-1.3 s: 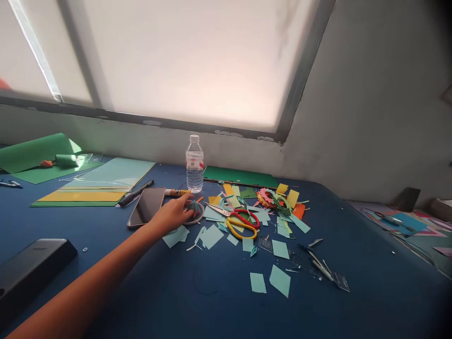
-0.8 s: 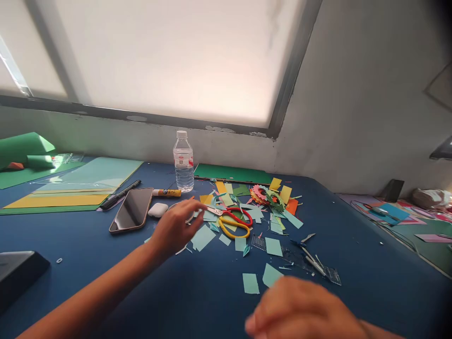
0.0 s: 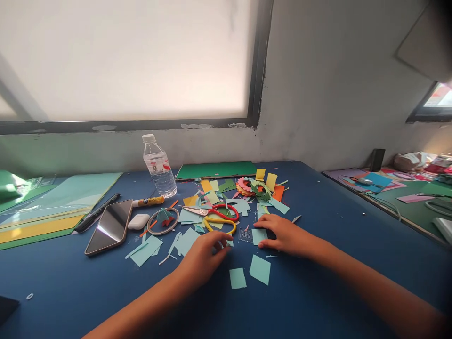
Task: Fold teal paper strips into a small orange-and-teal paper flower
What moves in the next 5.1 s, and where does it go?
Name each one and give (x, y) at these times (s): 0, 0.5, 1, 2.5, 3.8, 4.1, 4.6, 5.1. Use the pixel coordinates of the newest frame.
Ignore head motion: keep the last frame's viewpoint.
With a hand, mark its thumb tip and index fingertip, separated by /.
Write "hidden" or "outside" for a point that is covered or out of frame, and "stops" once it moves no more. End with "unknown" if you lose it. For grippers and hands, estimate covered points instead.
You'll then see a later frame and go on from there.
small teal paper square: (230, 242) (230, 242) (220, 238) (233, 259) (233, 258) (235, 259) (233, 261) (232, 267)
left hand: (228, 247)/(232, 244) (212, 244)/(214, 246) (216, 242)/(216, 242) (237, 263)/(240, 267) (229, 264)/(231, 253) (233, 262)/(235, 261) (231, 259)/(232, 260) (235, 260)/(234, 265)
right hand: (259, 243)/(253, 228) (253, 226)/(249, 219) (222, 244)/(228, 246) (230, 259)/(237, 267) (240, 254)/(235, 263) (237, 257)/(231, 258) (237, 257)/(230, 252) (238, 263)/(235, 267)

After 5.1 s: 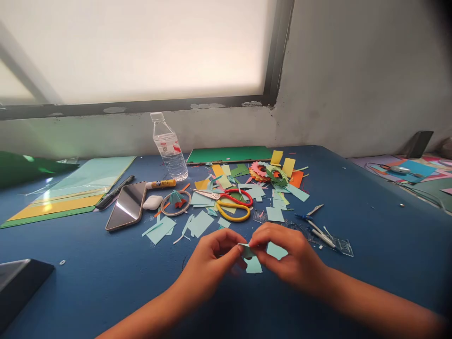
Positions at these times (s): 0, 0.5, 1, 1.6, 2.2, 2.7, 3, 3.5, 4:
left hand: (251, 245)/(248, 249) (248, 244)/(250, 241) (249, 247)/(247, 237) (249, 256)/(249, 244) (249, 255)/(250, 249) (243, 251)/(247, 245) (243, 255)/(248, 248) (248, 256)/(249, 245) (257, 262)/(254, 246)
right hand: (254, 248)/(251, 252) (255, 259)/(238, 253) (250, 256)/(247, 251) (247, 253)/(247, 242) (246, 253)/(253, 246) (247, 254)/(251, 245) (247, 255)/(253, 246) (247, 255)/(253, 245) (255, 237)/(251, 214)

